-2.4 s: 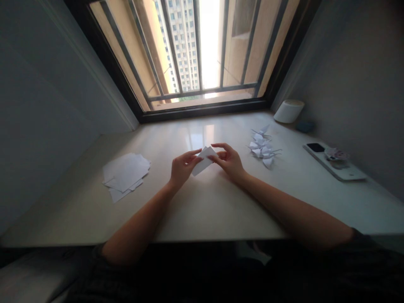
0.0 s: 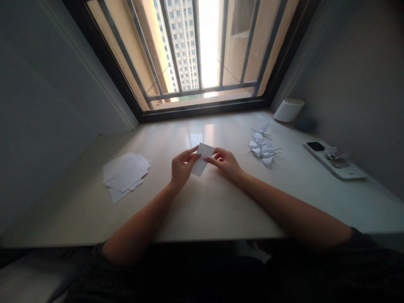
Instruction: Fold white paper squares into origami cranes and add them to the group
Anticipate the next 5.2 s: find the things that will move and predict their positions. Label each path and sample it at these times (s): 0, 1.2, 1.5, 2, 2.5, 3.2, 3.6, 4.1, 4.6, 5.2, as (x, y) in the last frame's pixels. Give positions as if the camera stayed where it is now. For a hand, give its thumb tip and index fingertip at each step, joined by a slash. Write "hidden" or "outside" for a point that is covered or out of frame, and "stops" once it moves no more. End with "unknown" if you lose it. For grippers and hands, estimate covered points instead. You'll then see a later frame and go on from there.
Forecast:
white paper square: (202, 159) (202, 158) (204, 158) (205, 155) (206, 155) (205, 156) (203, 155) (203, 156) (210, 146) (205, 150)
left hand: (201, 156)/(198, 147) (199, 154)/(196, 147) (203, 156)/(199, 148) (207, 161)/(207, 164) (208, 164)/(207, 167) (205, 164)/(202, 169) (200, 160)/(195, 164) (196, 159)/(193, 162) (201, 157)/(192, 143) (200, 155)/(200, 156)
right hand: (205, 159)/(207, 154) (205, 159)/(207, 166) (206, 159)/(208, 165) (208, 157)/(209, 162) (210, 155)/(210, 160) (214, 150)/(214, 154) (213, 151)/(216, 154) (207, 159)/(208, 154) (208, 156)/(208, 161) (203, 163)/(203, 166)

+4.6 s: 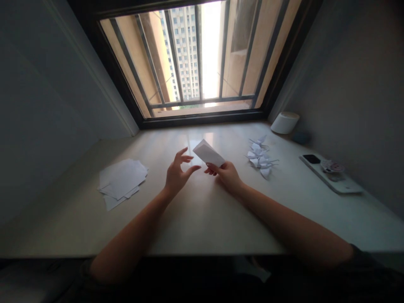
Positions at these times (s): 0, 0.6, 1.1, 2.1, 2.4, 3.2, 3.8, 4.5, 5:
white paper square: (209, 155) (204, 159) (202, 161) (202, 161) (203, 162) (203, 163) (200, 162) (204, 161) (203, 158)
left hand: (200, 166)/(191, 151) (199, 164)/(199, 165) (192, 158)/(191, 159) (195, 160)/(194, 164) (191, 158)/(188, 164) (194, 159)/(191, 159) (204, 169)/(204, 170) (196, 162)/(197, 166) (194, 160)/(195, 162)
right hand: (207, 165)/(206, 170) (202, 172)/(202, 175) (200, 174)/(201, 178) (201, 173)/(202, 176) (201, 175)/(202, 179) (209, 165)/(208, 167) (203, 174)/(209, 174) (216, 157)/(218, 158) (217, 159)/(214, 155)

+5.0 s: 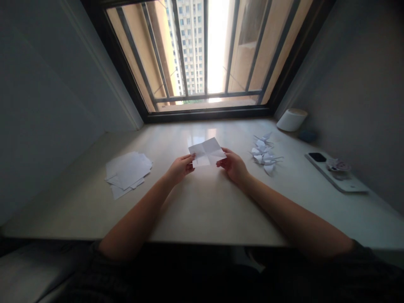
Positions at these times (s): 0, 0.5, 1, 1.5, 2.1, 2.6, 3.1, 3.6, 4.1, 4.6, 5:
white paper square: (207, 152) (207, 154) (213, 162) (208, 161) (204, 165) (204, 165) (205, 164) (207, 162) (205, 160) (205, 160) (208, 156)
left hand: (197, 155)/(198, 157) (204, 162)/(204, 164) (203, 158)/(207, 159) (205, 163)/(204, 158) (205, 161)/(204, 153) (203, 161)/(203, 153) (203, 159)/(202, 152) (205, 160)/(204, 153) (202, 157)/(198, 148) (201, 157)/(198, 149) (210, 166)/(208, 166)
right hand: (221, 154)/(218, 150) (213, 162)/(213, 155) (213, 159)/(214, 159) (215, 156)/(214, 158) (211, 161)/(211, 151) (211, 161)/(211, 151) (208, 163)/(211, 152) (206, 165)/(206, 165) (206, 164)/(211, 170) (207, 163)/(213, 169) (210, 159)/(213, 165)

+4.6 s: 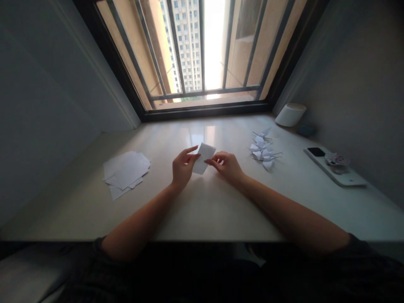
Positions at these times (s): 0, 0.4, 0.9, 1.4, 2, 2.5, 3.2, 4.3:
left hand: (200, 155)/(197, 147) (209, 164)/(207, 164) (210, 167)/(208, 170) (209, 166)/(207, 169) (206, 166)/(204, 168) (199, 155)/(197, 156) (196, 151)/(196, 154) (189, 150)/(190, 154)
right hand: (205, 161)/(212, 167) (209, 157)/(212, 163) (214, 153)/(216, 159) (216, 150)/(219, 159) (222, 147)/(217, 144) (207, 162)/(209, 162) (205, 164)/(206, 167) (204, 166)/(204, 167)

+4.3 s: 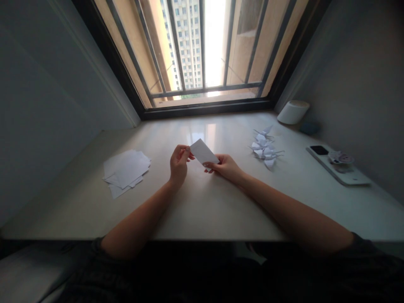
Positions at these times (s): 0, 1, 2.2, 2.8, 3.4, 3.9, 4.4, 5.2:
white paper square: (204, 153) (202, 153) (204, 155) (206, 154) (205, 154) (212, 151) (207, 155) (206, 152)
left hand: (190, 148)/(191, 152) (183, 146)/(183, 149) (200, 154)/(198, 158) (204, 157)/(207, 156) (198, 154)/(199, 153) (197, 156)/(203, 151) (194, 156)/(203, 152) (192, 147)/(194, 153)
right hand: (204, 165)/(204, 165) (204, 164)/(204, 165) (210, 155)/(209, 160) (207, 160)/(211, 162) (217, 149)/(219, 152) (219, 148)/(219, 147) (229, 140)/(217, 144) (220, 147)/(219, 141)

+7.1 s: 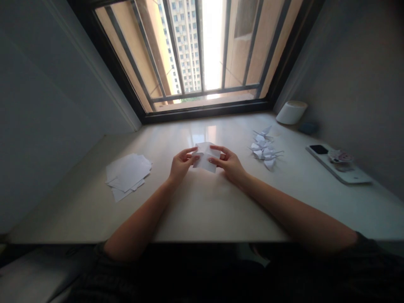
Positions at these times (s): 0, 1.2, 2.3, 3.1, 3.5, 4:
left hand: (200, 156)/(197, 148) (202, 156)/(198, 148) (209, 164)/(206, 152) (201, 156)/(200, 152) (203, 158)/(203, 152) (202, 157)/(204, 153)
right hand: (210, 160)/(210, 148) (208, 165)/(208, 150) (210, 160)/(211, 149) (208, 161)/(206, 150) (205, 167)/(204, 154) (206, 166)/(203, 154)

